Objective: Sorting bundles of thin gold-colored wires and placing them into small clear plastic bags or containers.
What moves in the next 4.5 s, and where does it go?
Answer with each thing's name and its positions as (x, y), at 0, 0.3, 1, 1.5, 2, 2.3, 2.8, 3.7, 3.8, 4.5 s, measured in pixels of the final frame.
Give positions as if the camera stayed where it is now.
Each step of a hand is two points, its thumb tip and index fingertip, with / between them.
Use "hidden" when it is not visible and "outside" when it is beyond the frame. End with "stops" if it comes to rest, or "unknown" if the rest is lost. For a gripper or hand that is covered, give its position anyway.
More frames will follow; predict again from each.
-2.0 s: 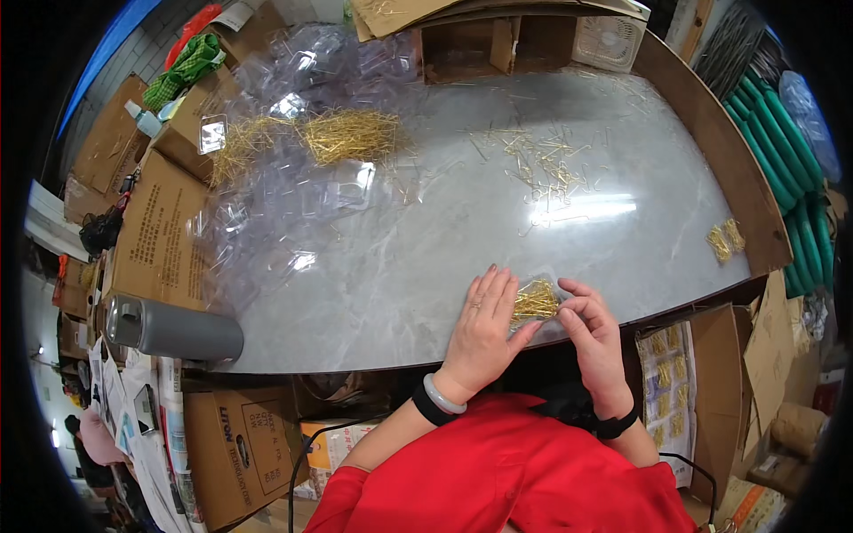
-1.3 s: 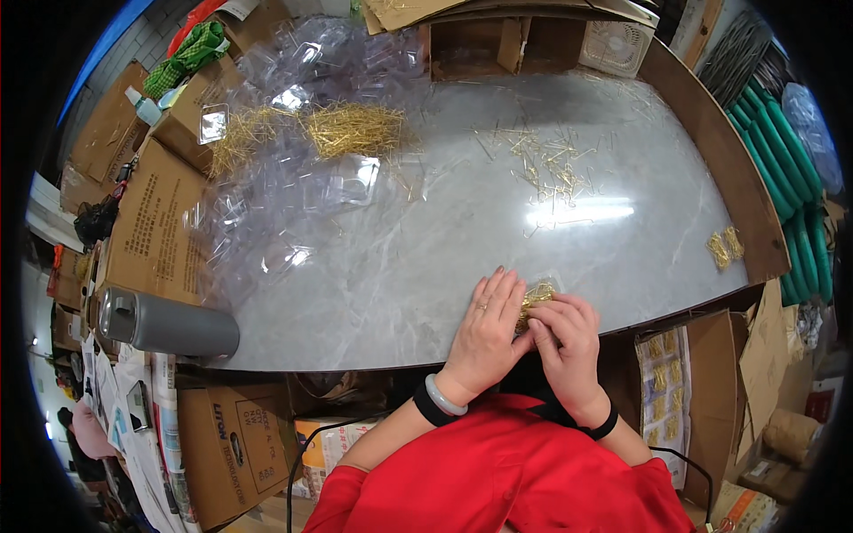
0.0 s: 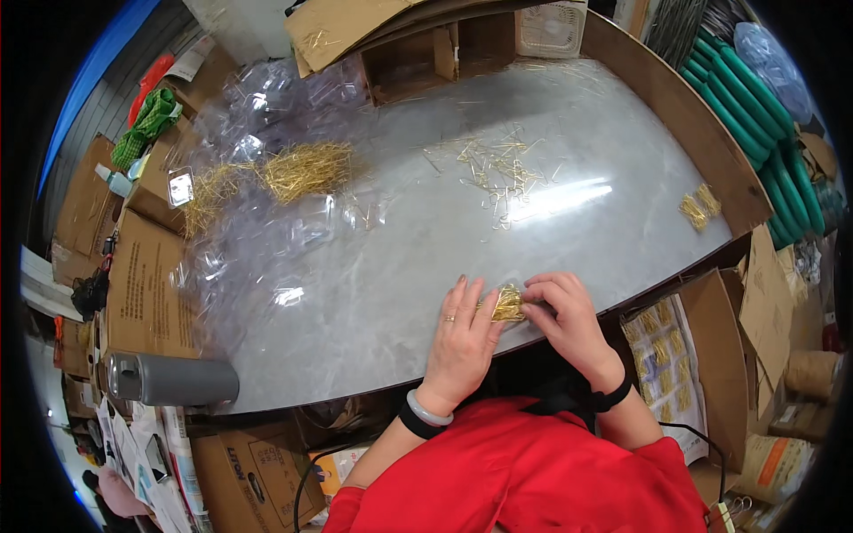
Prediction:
left hand: (498, 323)/(492, 289) (496, 322)/(491, 288) (502, 326)/(491, 289) (500, 325)/(494, 292) (495, 323)/(487, 289) (495, 322)/(486, 289) (497, 323)/(481, 292) (467, 326)/(462, 284) (469, 326)/(464, 284) (479, 323)/(464, 286)
right hand: (527, 309)/(528, 296) (524, 310)/(525, 293) (515, 299)/(516, 291) (509, 327)/(513, 285) (529, 308)/(531, 299) (529, 301)/(531, 292) (523, 300)/(527, 296) (482, 322)/(494, 282) (483, 322)/(492, 283) (499, 325)/(510, 284)

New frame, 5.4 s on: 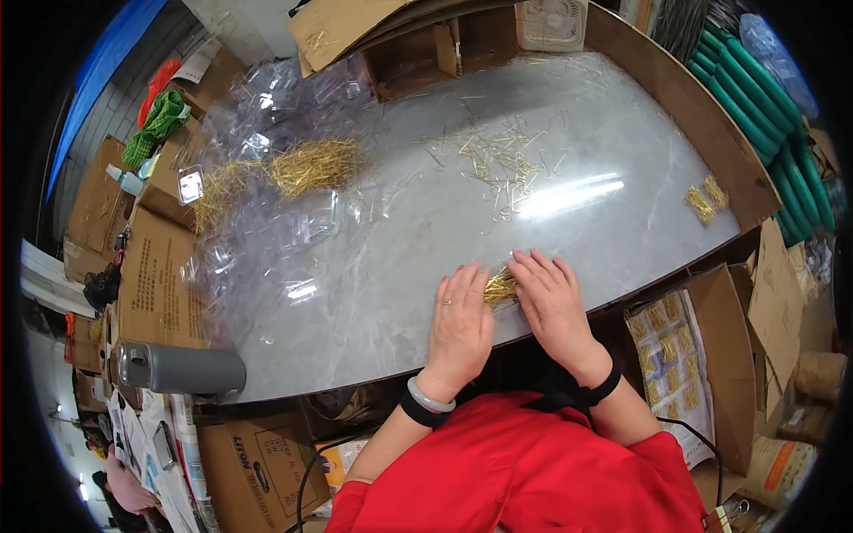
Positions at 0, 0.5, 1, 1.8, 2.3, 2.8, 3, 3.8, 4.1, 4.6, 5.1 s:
clear plastic case of gold wires: (501, 286) (505, 284) (506, 291) (496, 298) (481, 301) (488, 300) (494, 299) (682, 212) (688, 225) stops
bunch of loose gold wires: (500, 159) (500, 159) (500, 159) (500, 159) (500, 159) (500, 159) (500, 159) (500, 159) (500, 159) (506, 157) (461, 240)
left hand: (486, 309)/(484, 271) (500, 304)/(493, 272) (495, 307)/(493, 278) (488, 305)/(488, 271) (447, 324)/(464, 260) (453, 336)/(449, 258) (458, 333)/(449, 256) (472, 322)/(454, 269) (483, 320)/(465, 270) (505, 323)/(486, 284) (474, 306)/(468, 285)
right hand: (517, 295)/(514, 262) (526, 299)/(532, 293) (528, 302)/(524, 284) (506, 295)/(504, 282) (482, 331)/(485, 283) (475, 300)/(486, 272) (483, 306)/(490, 274) (662, 214)/(686, 196) (628, 202)/(649, 169) (528, 153)/(529, 119) (509, 303)/(478, 264)

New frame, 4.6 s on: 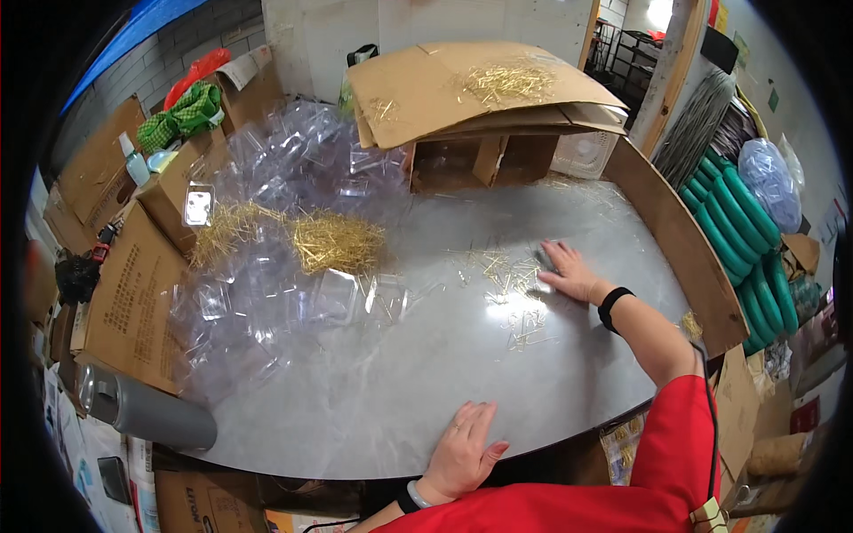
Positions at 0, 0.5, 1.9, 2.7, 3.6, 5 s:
bunch of loose gold wires: (517, 280) (475, 359) (483, 371) (484, 381) (484, 412) (489, 416)
left hand: (508, 440)/(493, 404) (481, 423)/(477, 403) (497, 439)/(486, 398) (495, 435)/(481, 406) (482, 437)/(469, 399) (492, 434)/(470, 395)
right hand: (536, 278)/(541, 243) (503, 419)/(481, 380) (524, 437)/(523, 421) (494, 410)/(493, 391) (503, 428)/(499, 400) (488, 383)/(475, 373)

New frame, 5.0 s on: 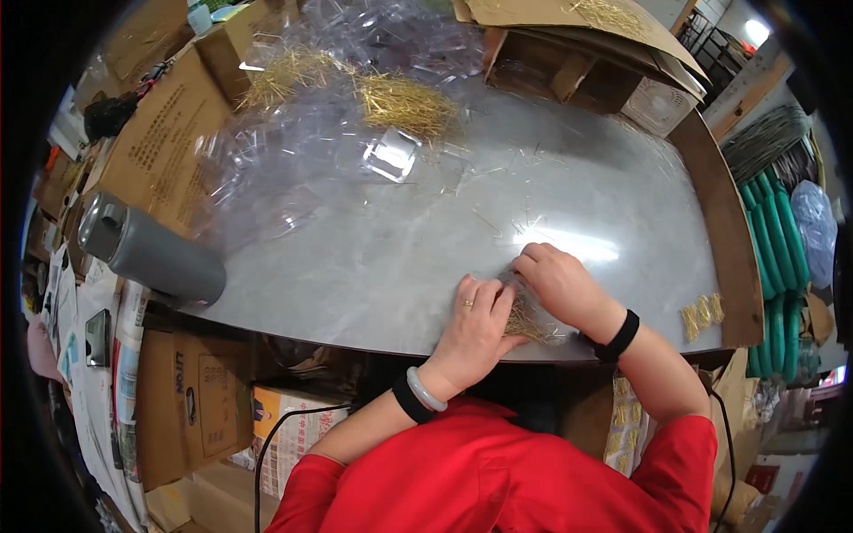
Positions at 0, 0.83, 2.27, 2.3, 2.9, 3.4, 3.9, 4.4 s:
bunch of loose gold wires: (522, 316) (521, 316) (506, 317) (507, 317) (510, 314) (503, 315) (513, 315) (512, 315)
left hand: (521, 337)/(512, 285) (519, 335)/(514, 285) (483, 325)/(495, 290) (484, 326)/(497, 292) (497, 327)/(505, 284) (484, 330)/(490, 275) (502, 328)/(506, 292) (492, 327)/(507, 286)
right hand: (529, 282)/(518, 267) (537, 277)/(529, 261) (521, 330)/(522, 303) (520, 328)/(523, 298) (514, 331)/(519, 294) (520, 335)/(520, 299) (535, 327)/(528, 293) (530, 325)/(525, 296)

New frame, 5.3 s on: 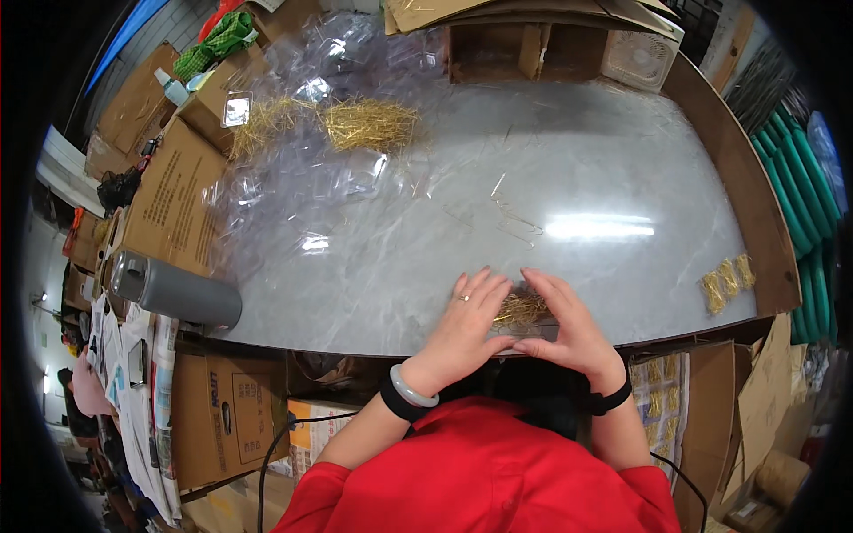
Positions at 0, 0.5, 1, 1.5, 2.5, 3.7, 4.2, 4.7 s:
bunch of loose gold wires: (520, 309) (526, 303) (516, 304) (518, 300) (508, 303) (490, 312) (503, 310) (511, 311)
left hand: (506, 336)/(509, 287) (513, 326)/(518, 281) (508, 320)/(504, 290) (511, 322)/(508, 288) (501, 321)/(505, 277) (473, 329)/(463, 325) (478, 305)/(481, 299) (491, 311)/(496, 296)
right hand: (519, 345)/(526, 274) (546, 322)/(530, 274) (532, 333)/(552, 268) (542, 314)/(543, 292) (514, 320)/(517, 276) (509, 324)/(501, 288) (509, 323)/(521, 290) (507, 326)/(525, 280)

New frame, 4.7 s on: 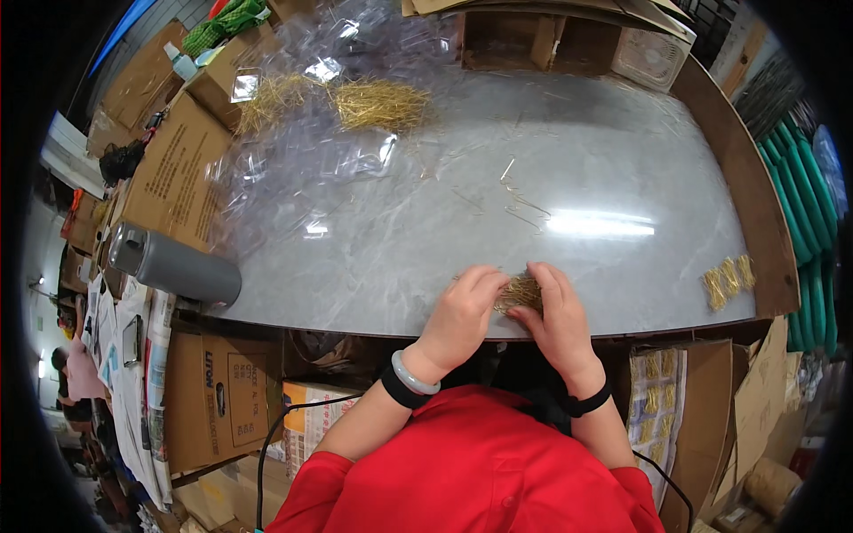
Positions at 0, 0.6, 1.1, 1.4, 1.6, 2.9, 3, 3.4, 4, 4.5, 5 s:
bunch of loose gold wires: (517, 294) (534, 298) (529, 299) (524, 297) (521, 297) (495, 303) (493, 303) (494, 298) (512, 283) stops
empty clear plastic clamshell: (367, 157) (367, 157) (367, 157) (367, 157) (367, 157) (367, 157) (367, 157) (367, 157) (362, 153) (410, 224) (423, 237)
empty clear plastic clamshell: hidden hidden hidden hidden hidden hidden hidden hidden hidden (363, 236) (372, 300)
left hand: (497, 294)/(503, 279) (521, 323)/(530, 271) (520, 323)/(522, 282) (513, 318)/(513, 283) (513, 316)/(514, 283) (502, 326)/(497, 265) (488, 325)/(480, 271) (484, 317)/(480, 289) (352, 173)/(318, 140) (403, 263)/(400, 218) (368, 330)/(398, 300)
right hand: (512, 310)/(533, 264) (539, 322)/(542, 275) (554, 310)/(553, 294) (534, 309)/(540, 284) (530, 316)/(536, 282) (515, 308)/(513, 285) (515, 308)/(513, 286) (514, 308)/(510, 285) (533, 292)/(532, 274) stops

